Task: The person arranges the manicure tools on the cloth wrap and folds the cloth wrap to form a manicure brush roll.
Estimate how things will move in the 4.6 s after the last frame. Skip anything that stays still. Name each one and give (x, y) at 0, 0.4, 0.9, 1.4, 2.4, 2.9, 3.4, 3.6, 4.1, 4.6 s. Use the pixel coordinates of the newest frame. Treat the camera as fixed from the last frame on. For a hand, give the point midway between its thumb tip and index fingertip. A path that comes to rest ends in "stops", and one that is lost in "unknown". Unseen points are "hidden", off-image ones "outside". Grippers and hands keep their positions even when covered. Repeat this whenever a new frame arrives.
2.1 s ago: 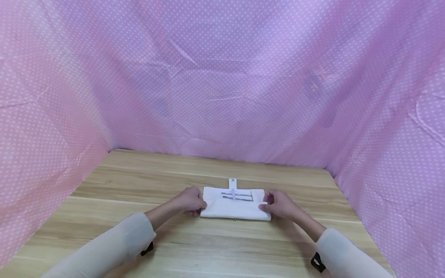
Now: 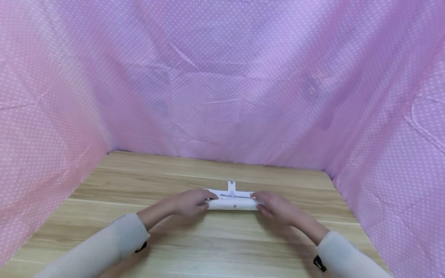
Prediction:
left hand: (211, 204) (210, 191) (208, 191) (217, 190) (225, 192) stops
right hand: (254, 204) (251, 193) (251, 191) (251, 192) (237, 189) (231, 186) stops

